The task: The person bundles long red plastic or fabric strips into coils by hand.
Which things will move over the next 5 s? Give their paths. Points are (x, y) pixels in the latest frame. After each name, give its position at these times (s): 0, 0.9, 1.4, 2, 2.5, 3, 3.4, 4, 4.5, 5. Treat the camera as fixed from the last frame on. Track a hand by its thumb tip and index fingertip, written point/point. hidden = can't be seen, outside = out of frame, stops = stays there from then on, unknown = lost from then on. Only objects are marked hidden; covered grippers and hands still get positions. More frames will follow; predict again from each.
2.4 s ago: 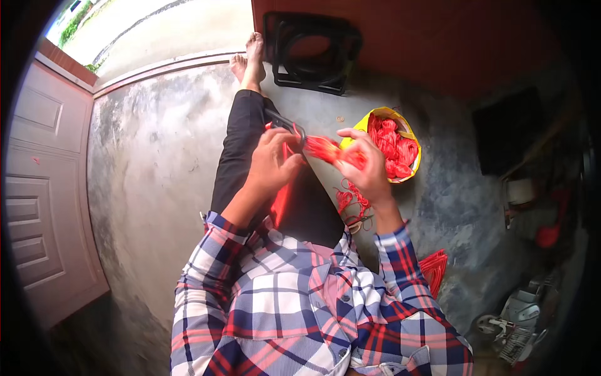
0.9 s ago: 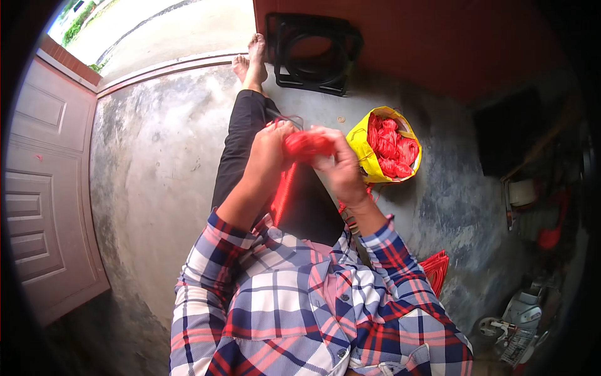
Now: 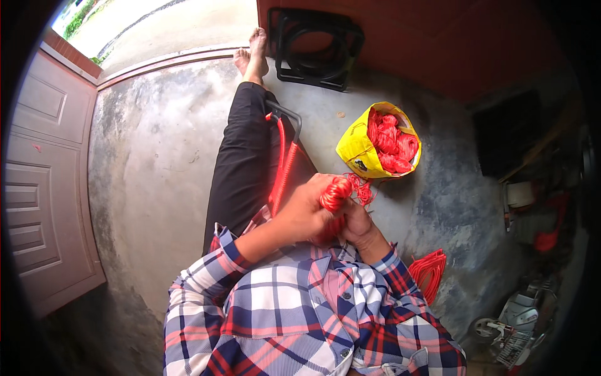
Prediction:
red cord bundle: (334, 201) (305, 135) (332, 225) (382, 303) (319, 139) (338, 135) (382, 224) (282, 133) (307, 134) (326, 214)
left hand: (346, 208)/(345, 185) (293, 137)/(293, 127) (302, 157)/(299, 142) (305, 154)/(303, 148) (283, 115)/(288, 124) (300, 113)/(301, 126) (298, 137)/(293, 138) (285, 137)/(292, 122) (290, 135)/(290, 125) (303, 153)/(300, 141)
right hand: (344, 193)/(319, 186) (301, 145)/(304, 131) (334, 240)/(343, 218) (410, 315)/(388, 293) (321, 145)/(314, 132) (343, 143)/(340, 130) (387, 213)/(376, 201) (351, 147)/(319, 137) (304, 144)/(306, 131) (326, 205)/(330, 183)

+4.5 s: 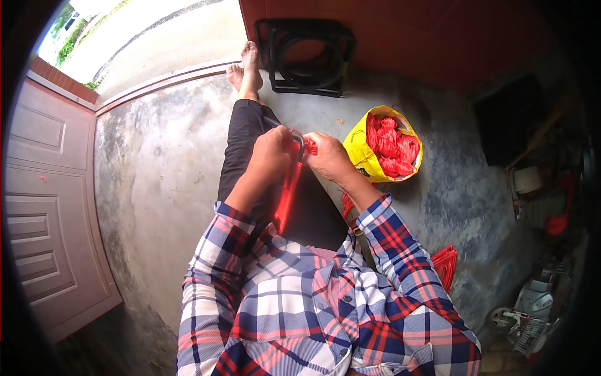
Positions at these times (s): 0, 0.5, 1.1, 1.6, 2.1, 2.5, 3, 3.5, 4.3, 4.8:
red cord bundle: (305, 147) (327, 229) (428, 272) (287, 150) (453, 199) (404, 236) (300, 175) (309, 144) (324, 182) (359, 194)
black metal frame partly wrapped in red cord: (288, 175) (287, 174) (288, 174) (284, 175) (282, 174) (285, 174) (282, 169) (287, 175) (287, 169) (290, 162)
left hand: (288, 149)/(287, 140) (302, 166)/(299, 154) (303, 154)/(299, 146) (274, 130)/(277, 140) (286, 136)/(290, 151) (291, 149)/(290, 153) (309, 175)/(313, 160) (289, 139)/(285, 133) (297, 154)/(296, 154) (307, 170)/(292, 141)
right hand: (302, 158)/(304, 143) (326, 220)/(329, 198) (417, 299)/(438, 243) (298, 161)/(300, 145) (464, 181)/(447, 181) (408, 225)/(405, 222) (334, 184)/(313, 188) (325, 153)/(328, 139) (316, 181)/(310, 177) (347, 203)/(345, 204)

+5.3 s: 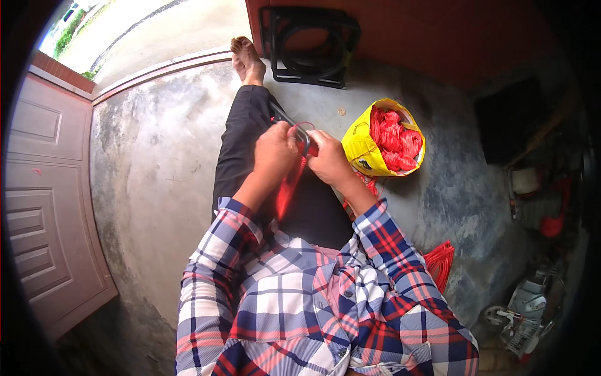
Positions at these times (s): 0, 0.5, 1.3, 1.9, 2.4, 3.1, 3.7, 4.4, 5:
red cord bundle: (306, 150) (427, 195) (304, 161) (330, 138) (315, 310) (300, 149) (415, 208) (304, 167) (320, 140)
left hand: (291, 127)/(289, 133) (296, 140)/(297, 144) (307, 160)/(313, 135) (298, 149)/(295, 138) (307, 164)/(304, 150) (285, 129)/(287, 140) (301, 143)/(300, 146) (309, 167)/(315, 143) (294, 148)/(294, 136)
right hand: (308, 154)/(307, 141) (437, 200)/(419, 200) (366, 181)/(336, 178) (336, 143)/(340, 136) (320, 327)/(307, 297) (308, 155)/(304, 139) (434, 196)/(410, 198) (359, 167)/(323, 165) (318, 146)/(323, 134)

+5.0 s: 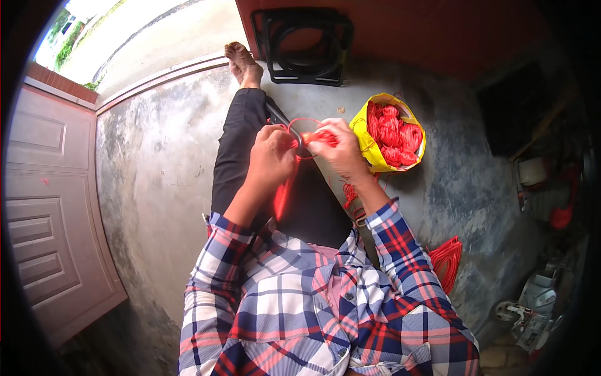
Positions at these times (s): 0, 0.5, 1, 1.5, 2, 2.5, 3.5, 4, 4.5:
red cord bundle: (315, 139) (313, 256) (325, 170) (301, 150) (405, 208) (425, 233) (265, 148) (435, 188) (332, 180)
left hand: (289, 148)/(289, 137) (303, 164)/(299, 151) (273, 128)/(283, 133) (290, 131)/(293, 144) (289, 139)/(295, 148) (293, 149)/(294, 151) (283, 157)/(286, 144) (302, 166)/(299, 162) (301, 165)/(298, 154)
right hand: (313, 145)/(317, 133) (304, 264)/(291, 237) (339, 167)/(330, 154) (298, 155)/(298, 132) (422, 186)/(404, 186) (434, 217)/(425, 218) (300, 154)/(301, 139) (453, 176)/(447, 170) (318, 186)/(317, 186)

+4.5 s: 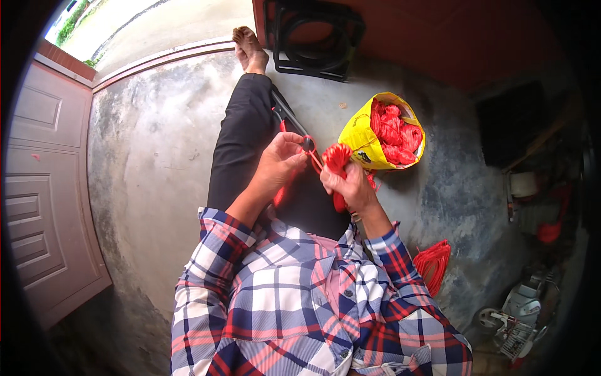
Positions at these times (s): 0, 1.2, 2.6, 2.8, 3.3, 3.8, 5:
red cord bundle: (336, 171) (313, 142) (288, 144) (275, 123) (294, 136) (371, 265) (321, 125)
left hand: (305, 154)/(302, 142) (302, 118)/(306, 133) (282, 142)/(292, 121) (258, 120)/(270, 94) (284, 144)/(288, 136) (298, 154)/(297, 148) (295, 114)/(291, 128)
right hand: (322, 175)/(321, 176) (306, 154)/(310, 126) (348, 126)/(315, 132) (334, 130)/(297, 138) (295, 150)/(298, 135) (398, 275)/(376, 264) (326, 125)/(327, 111)

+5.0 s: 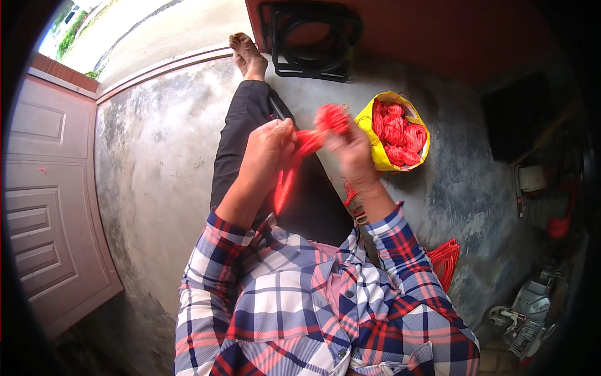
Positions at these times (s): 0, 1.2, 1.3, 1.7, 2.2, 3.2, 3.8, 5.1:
red cord bundle: (317, 133) (269, 161) (266, 152) (252, 142) (340, 130) (308, 153) (328, 128) (278, 149)
left hand: (290, 123)/(287, 138) (260, 148)/(275, 132) (245, 138)/(261, 118) (267, 150)/(267, 147) (296, 165)/(293, 156) (289, 141)/(293, 147) (292, 131)/(289, 139) (275, 147)/(279, 133)
right hand: (322, 133)/(323, 118) (352, 142)/(309, 144) (342, 140)/(300, 137) (307, 155)/(306, 143) (365, 130)/(361, 121) (309, 155)/(310, 147) (354, 113)/(346, 102) (343, 143)/(323, 142)

